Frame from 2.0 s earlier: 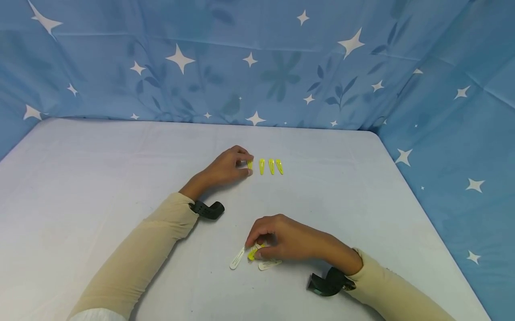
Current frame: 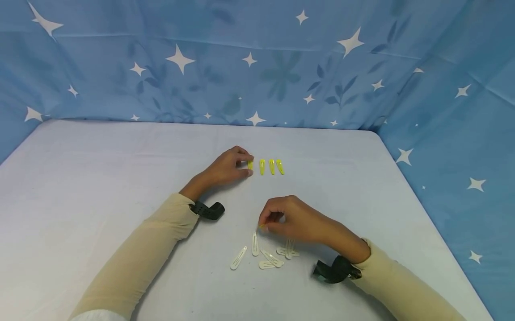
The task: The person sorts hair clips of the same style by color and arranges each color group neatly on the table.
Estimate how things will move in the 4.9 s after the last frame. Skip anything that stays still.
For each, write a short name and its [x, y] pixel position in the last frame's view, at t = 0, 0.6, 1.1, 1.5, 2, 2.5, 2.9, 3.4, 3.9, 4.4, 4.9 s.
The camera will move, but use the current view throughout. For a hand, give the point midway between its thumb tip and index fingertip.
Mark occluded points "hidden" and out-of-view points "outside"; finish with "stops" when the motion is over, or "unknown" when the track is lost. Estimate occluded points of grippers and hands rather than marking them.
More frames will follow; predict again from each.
yellow hair clip: [264, 228] [276, 201] [284, 181] [290, 171] [292, 166] stops
left hand: [256, 164] [256, 165] [256, 165] [256, 165] [256, 165] [256, 165] [256, 165] [256, 164] [256, 162] [256, 158] [261, 184]
right hand: [266, 229] [278, 199] [287, 177] [293, 168] [296, 161] [294, 160] [293, 161] [295, 162] [296, 162] [299, 163] [289, 170]

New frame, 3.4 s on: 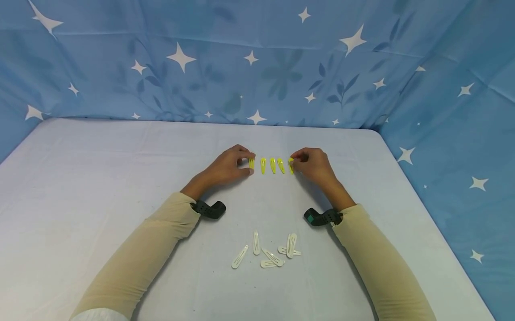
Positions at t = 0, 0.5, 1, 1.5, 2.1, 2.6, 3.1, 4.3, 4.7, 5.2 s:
white hair clip: [240, 257] [240, 257] [240, 257] [240, 257] [240, 257] [240, 257] [241, 253] [246, 264] [247, 268] [247, 260]
white hair clip: [257, 243] [257, 243] [257, 243] [257, 243] [257, 243] [257, 243] [255, 238] [255, 232] stops
left hand: [258, 163] [257, 161] [257, 157] [262, 183] [254, 233] [247, 252] [247, 254] [244, 263] [244, 268] [247, 259]
right hand: [297, 161] [297, 161] [300, 162] [291, 169] [270, 204] [259, 227] [252, 237] [255, 236] [255, 235] [255, 231]

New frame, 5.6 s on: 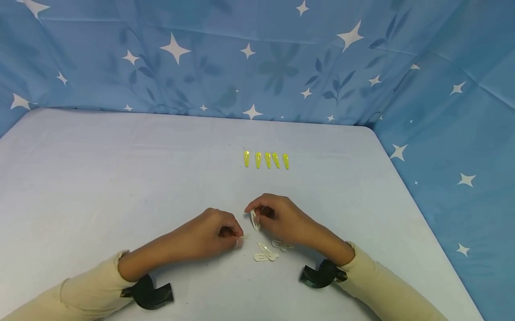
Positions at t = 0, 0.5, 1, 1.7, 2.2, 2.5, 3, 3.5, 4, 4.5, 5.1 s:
white hair clip: [242, 238] [243, 220] [245, 207] [248, 194] [247, 183] stops
white hair clip: [255, 219] [258, 215] [260, 206] [259, 191] [259, 182] stops
left hand: [243, 244] [251, 218] [253, 205] [253, 191] [251, 181] [247, 177] [248, 177] [250, 176] [253, 182] stops
right hand: [255, 216] [258, 211] [261, 201] [261, 185] [262, 177] stops

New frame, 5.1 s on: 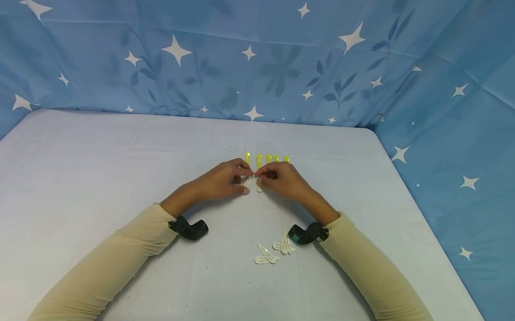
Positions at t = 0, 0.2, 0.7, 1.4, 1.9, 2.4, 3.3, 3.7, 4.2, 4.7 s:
white hair clip: [286, 243] [286, 243] [286, 243] [286, 243] [286, 243] [286, 243] [286, 243] [286, 235] [284, 229] [286, 225]
right hand: [262, 178] [261, 179] [262, 178] [269, 191] [274, 206] [283, 220] [287, 236] [287, 236] [288, 229] [288, 222]

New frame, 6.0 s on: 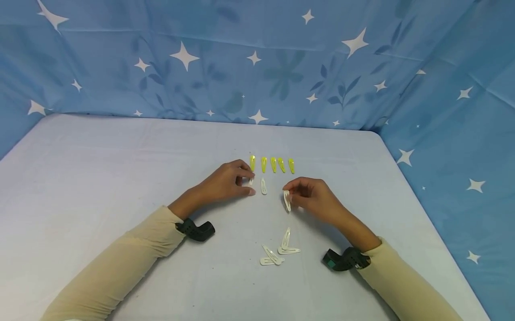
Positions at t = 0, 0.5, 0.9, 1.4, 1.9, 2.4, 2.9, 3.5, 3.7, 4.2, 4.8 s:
white hair clip: [287, 201] [283, 187] [279, 183] stops
right hand: [290, 195] [286, 182] [283, 177] [280, 179] [281, 180] [281, 181] [283, 181] [280, 193] [283, 199] [288, 215] [292, 233]

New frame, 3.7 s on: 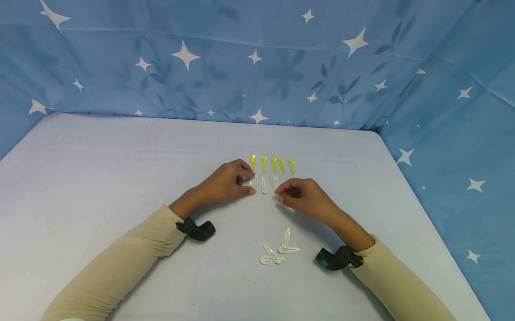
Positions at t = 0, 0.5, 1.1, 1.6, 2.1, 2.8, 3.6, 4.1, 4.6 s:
white hair clip: [286, 238] [286, 238] [286, 238] [287, 237] [289, 236] [290, 235] [288, 230] [296, 223] [295, 208]
right hand: [283, 198] [288, 214] [292, 232] [287, 239] [289, 241] [289, 238] [290, 231] [295, 218] [297, 203]

